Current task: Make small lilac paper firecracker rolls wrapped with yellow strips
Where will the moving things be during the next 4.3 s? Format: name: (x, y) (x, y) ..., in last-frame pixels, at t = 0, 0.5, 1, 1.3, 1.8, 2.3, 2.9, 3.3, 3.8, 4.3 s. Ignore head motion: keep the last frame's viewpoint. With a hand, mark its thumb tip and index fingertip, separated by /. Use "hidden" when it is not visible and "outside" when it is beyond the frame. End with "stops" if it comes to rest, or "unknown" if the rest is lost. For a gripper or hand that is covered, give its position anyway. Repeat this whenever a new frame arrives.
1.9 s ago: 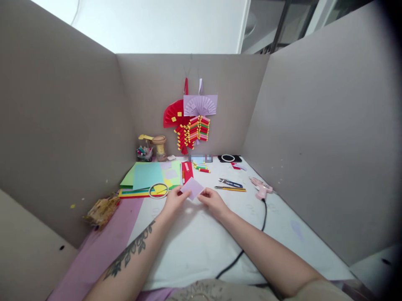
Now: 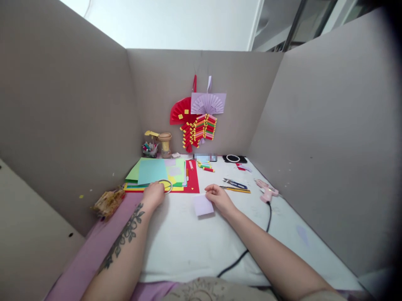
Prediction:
lilac paper square: (203, 206) (196, 207) (195, 210) (199, 208) stops
thin white tape roll: (163, 187) (164, 183) (171, 175) (196, 184) (197, 189) (197, 189) (192, 187) (175, 176) (172, 182) (171, 182)
left hand: (162, 193)/(163, 193) (164, 185)/(164, 188) (174, 180)/(175, 177) (196, 195)/(199, 193) (199, 199)/(204, 197) (199, 199)/(204, 196) (192, 195)/(196, 190) (180, 184)/(181, 178) (182, 188)/(183, 186) (195, 205)/(193, 197)
right hand: (206, 195)/(207, 191) (201, 197)/(197, 193) (201, 202)/(194, 197) (209, 189)/(207, 180) (209, 190)/(208, 189) (209, 190)/(208, 190) (210, 190)/(209, 191) (223, 180)/(223, 182) (210, 195)/(214, 195) (211, 194)/(216, 193)

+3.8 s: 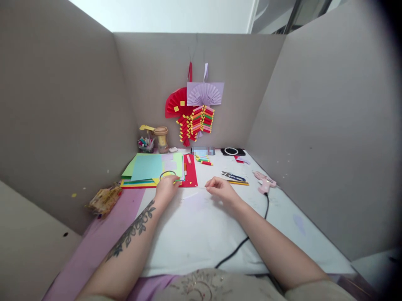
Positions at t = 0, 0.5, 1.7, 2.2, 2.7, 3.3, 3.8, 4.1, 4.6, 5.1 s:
left hand: (179, 183)/(180, 181) (192, 200)/(190, 191) (186, 196)/(188, 192) (186, 206)/(191, 208) (187, 209)/(192, 209) stops
right hand: (208, 189)/(211, 189) (208, 189)/(213, 187) (206, 192)/(210, 186) (198, 201)/(203, 192) (198, 203)/(202, 194) (198, 203)/(202, 194) (198, 203)/(201, 194) (203, 197)/(202, 194) stops

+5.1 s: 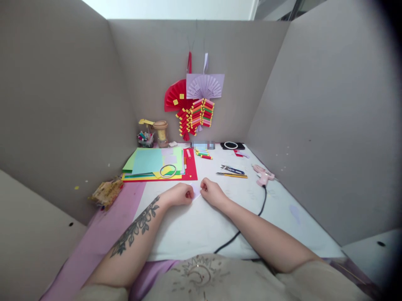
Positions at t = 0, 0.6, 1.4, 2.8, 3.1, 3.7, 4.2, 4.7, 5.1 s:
lilac paper square: (197, 192) (194, 193) (194, 190) (193, 174) (192, 176) (192, 176) (190, 174) (188, 174) (186, 173)
left hand: (188, 201)/(192, 201) (188, 200)/(188, 199) (188, 196)/(187, 184) (194, 181)/(192, 174) (192, 181)/(191, 176) (190, 181)/(189, 179) (190, 180)/(188, 176) stops
right hand: (204, 191)/(202, 189) (202, 200)/(194, 203) (205, 190)/(202, 189) (224, 166)/(222, 167) (231, 161)/(228, 166) unknown

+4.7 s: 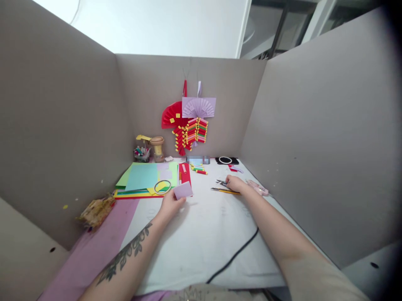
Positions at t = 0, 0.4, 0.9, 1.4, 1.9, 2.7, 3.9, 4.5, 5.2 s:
lilac paper square: (183, 191) (181, 190) (183, 180) (185, 183) (189, 185) (189, 184) stops
dark blue thread snips: (225, 184) (229, 181) (206, 181) (202, 193) (204, 195) (205, 192) (212, 192) (207, 195) (209, 196)
left hand: (185, 199)/(183, 192) (184, 196)/(182, 191) (193, 186)/(190, 184) (192, 190)/(189, 186) (196, 193)/(193, 187) (196, 192)/(193, 188) (192, 188)/(191, 189) (190, 189)/(188, 187) (192, 190)/(191, 185)
right hand: (227, 187)/(227, 183) (230, 181)/(232, 182) (208, 185)/(204, 186) (205, 189)/(202, 200) (205, 189)/(202, 199) (207, 188)/(204, 198) (211, 185)/(207, 188) (206, 191)/(204, 195) (207, 190)/(205, 195)

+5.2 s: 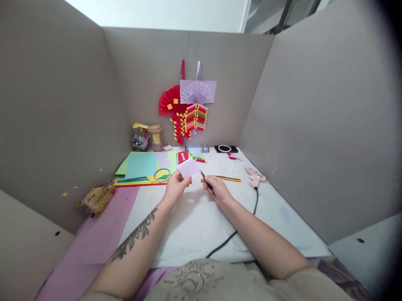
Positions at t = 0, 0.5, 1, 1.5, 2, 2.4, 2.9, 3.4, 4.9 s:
lilac paper square: (188, 169) (188, 169) (189, 169) (188, 171) (194, 175) (199, 175) (204, 173) (212, 171) hidden
thin white tape roll: (162, 175) (162, 175) (162, 175) (162, 175) (162, 175) (162, 175) (162, 175) (162, 175) (149, 187)
dark blue thread snips: (207, 182) (207, 182) (211, 180) (226, 172) (232, 182) stops
small yellow paper piece: (155, 178) (155, 178) (155, 178) (155, 178) (155, 178) (155, 178) (155, 178) (159, 175) (193, 181)
left hand: (191, 177)/(190, 173) (191, 177)/(190, 173) (191, 176)/(189, 172) (191, 180)/(187, 180) (196, 184)/(192, 183) (196, 188)/(194, 184) (185, 186)/(186, 188) (151, 178)/(154, 173) (148, 193)/(146, 196)
right hand: (206, 177)/(203, 182) (206, 177)/(203, 182) (210, 173)/(206, 177) (224, 174)/(226, 174) (202, 178)/(204, 183) (205, 178)/(212, 184) (208, 177)/(212, 179) (216, 174)/(220, 170) (202, 181)/(199, 182)

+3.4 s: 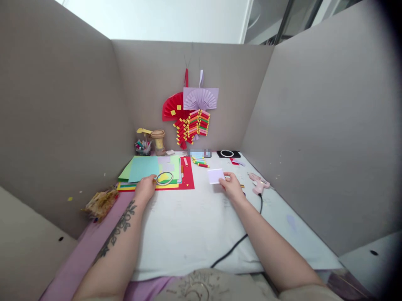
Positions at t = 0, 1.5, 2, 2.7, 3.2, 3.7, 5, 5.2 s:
lilac paper square: (215, 176) hidden (208, 187) stops
thin white tape roll: (165, 178) (152, 192) (169, 178) (176, 182) stops
small yellow paper piece: (163, 180) (196, 186) (185, 200) stops
left hand: (155, 182)/(157, 178) (152, 198)/(149, 201) (171, 184)/(170, 178) (183, 206)/(184, 208) (177, 205)/(177, 210) (182, 205)/(183, 209) (179, 204)/(178, 208) (179, 205)/(177, 208)
right hand: (219, 179)/(223, 175) (205, 187)/(202, 188) (194, 200)/(189, 201) (192, 204)/(191, 206) (194, 200)/(193, 203) (193, 204)/(192, 205) (193, 199)/(193, 201) (194, 199)/(194, 200)

